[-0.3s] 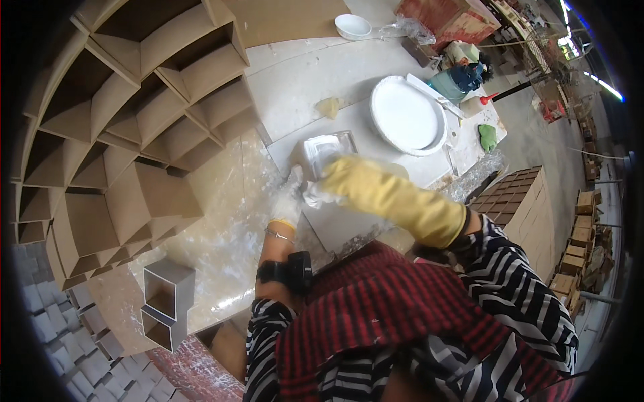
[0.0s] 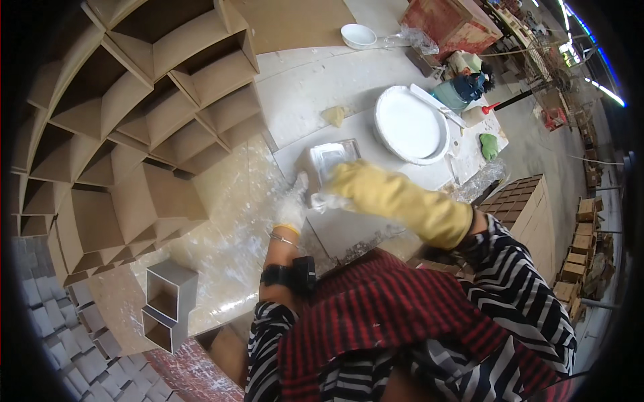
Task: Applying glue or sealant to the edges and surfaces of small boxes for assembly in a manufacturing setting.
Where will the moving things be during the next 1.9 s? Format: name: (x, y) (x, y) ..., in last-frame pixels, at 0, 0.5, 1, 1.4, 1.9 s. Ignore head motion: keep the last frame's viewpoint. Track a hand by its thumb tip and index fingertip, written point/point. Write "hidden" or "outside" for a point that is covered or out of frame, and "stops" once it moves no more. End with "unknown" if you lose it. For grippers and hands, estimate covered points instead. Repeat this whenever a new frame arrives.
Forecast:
white glue-soaked rag: (325, 201) (337, 163) (324, 162) (351, 140) (365, 149)
right hand: (332, 204)/(327, 198) (338, 159)/(335, 144) (337, 172)/(323, 161) (356, 140)/(358, 131) (372, 154)/(368, 146)

